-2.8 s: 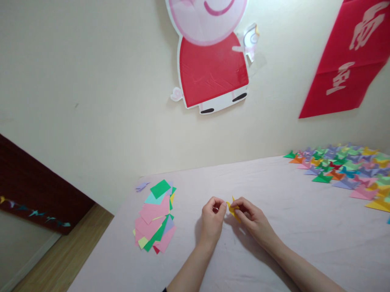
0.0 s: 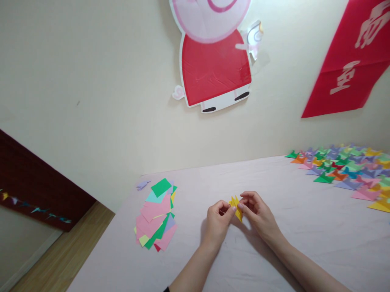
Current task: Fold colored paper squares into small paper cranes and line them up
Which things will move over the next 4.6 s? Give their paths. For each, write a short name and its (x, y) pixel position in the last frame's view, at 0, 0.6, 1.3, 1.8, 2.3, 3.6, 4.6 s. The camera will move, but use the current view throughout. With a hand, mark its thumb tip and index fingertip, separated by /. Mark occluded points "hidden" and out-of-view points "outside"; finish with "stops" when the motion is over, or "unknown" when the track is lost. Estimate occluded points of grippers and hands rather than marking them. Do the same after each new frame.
right hand: (238, 202)/(240, 198) (236, 204)/(239, 208) (235, 206)/(239, 214) (236, 204)/(239, 214) (237, 204)/(241, 213) (236, 205)/(238, 210) (236, 206)/(239, 212)

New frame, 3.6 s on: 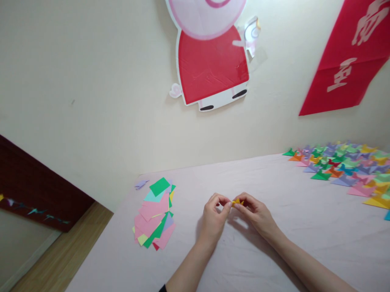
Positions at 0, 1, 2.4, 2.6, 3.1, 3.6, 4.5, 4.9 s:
yellow paper crane: (236, 203) (238, 205) (235, 201) (233, 201) (232, 203) (232, 203) (231, 205) (248, 208)
right hand: (234, 203)/(236, 207) (234, 204)/(237, 209) (234, 204)/(234, 205) (233, 204)/(238, 210) (236, 200)/(236, 203) (237, 202)/(238, 205) (233, 206)/(234, 210) (252, 206)/(254, 210)

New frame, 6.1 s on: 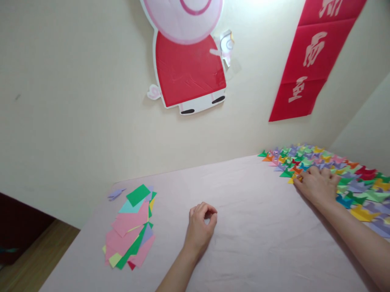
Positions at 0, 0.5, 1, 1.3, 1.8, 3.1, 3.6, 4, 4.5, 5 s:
light blue paper square: (129, 208) (129, 208) (129, 208) (129, 208) (129, 208) (133, 211) (136, 205) (138, 208) (134, 211) (131, 215)
left hand: (214, 215)/(216, 217) (214, 215)/(216, 217) (214, 215)/(216, 217) (213, 215)/(216, 217) (184, 219)/(190, 215) (136, 214)/(129, 211) (128, 212)/(128, 220) (131, 215)/(126, 223) (127, 215)/(124, 226) (129, 221)/(122, 227)
right hand: (297, 176)/(303, 179) (299, 175)/(303, 179) (314, 161)/(323, 162) (271, 190)/(269, 185) (227, 226)/(224, 226) (226, 229)/(225, 232) (227, 229)/(224, 231) (228, 230)/(223, 230) stops

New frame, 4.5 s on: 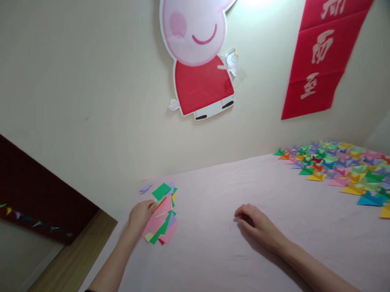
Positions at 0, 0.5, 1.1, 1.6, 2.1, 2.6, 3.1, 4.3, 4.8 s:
light blue paper square: (160, 200) (159, 204) (193, 205) (235, 207) (238, 205) (245, 219) (245, 215) stops
right hand: (240, 219)/(237, 220) (241, 221)/(236, 220) (240, 208)/(235, 207) (247, 199)/(250, 213) (246, 199)/(250, 206) (261, 233)/(249, 226) (255, 217)/(260, 225) (250, 211)/(252, 216) (247, 215)/(244, 211)

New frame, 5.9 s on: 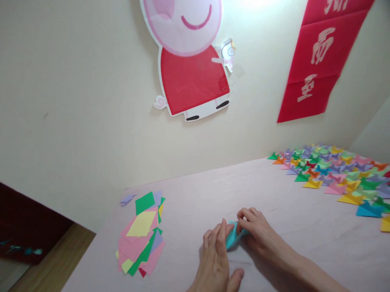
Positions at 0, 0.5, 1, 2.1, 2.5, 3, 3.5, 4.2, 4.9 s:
light blue paper square: (233, 234) (238, 242) (231, 234) (233, 231) (232, 231) (232, 232) (232, 232) (231, 236) (240, 234)
left hand: (233, 268)/(225, 225) (255, 283)/(239, 240) (240, 272)/(232, 241) (244, 265)/(237, 237) (244, 264)/(237, 238) (229, 265)/(223, 244) (230, 263)/(223, 244) (219, 267)/(213, 229) (247, 289)/(232, 237)
right hand: (249, 235)/(237, 236) (255, 242)/(241, 242) (239, 226)/(236, 229) (239, 225)/(234, 229) (240, 224)/(234, 228) (234, 234)/(235, 232) (242, 235)/(233, 219) (242, 238)/(230, 228) (248, 231)/(249, 237)

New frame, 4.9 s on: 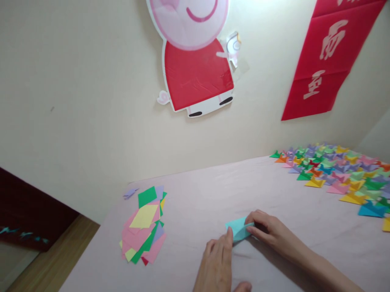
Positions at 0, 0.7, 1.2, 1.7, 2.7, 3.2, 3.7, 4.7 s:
left hand: (244, 281)/(231, 232) (251, 272)/(240, 232) (254, 272)/(241, 232) (257, 276)/(240, 231) (260, 278)/(241, 231) (259, 281)/(238, 237) (231, 246)/(228, 220) (234, 235)/(237, 236)
right hand: (248, 227)/(248, 233) (242, 218)/(243, 222) (241, 216)/(242, 220) (241, 217)/(240, 219) (244, 224)/(238, 218) (246, 227)/(239, 211) (255, 223)/(247, 225) (249, 233)/(234, 234)

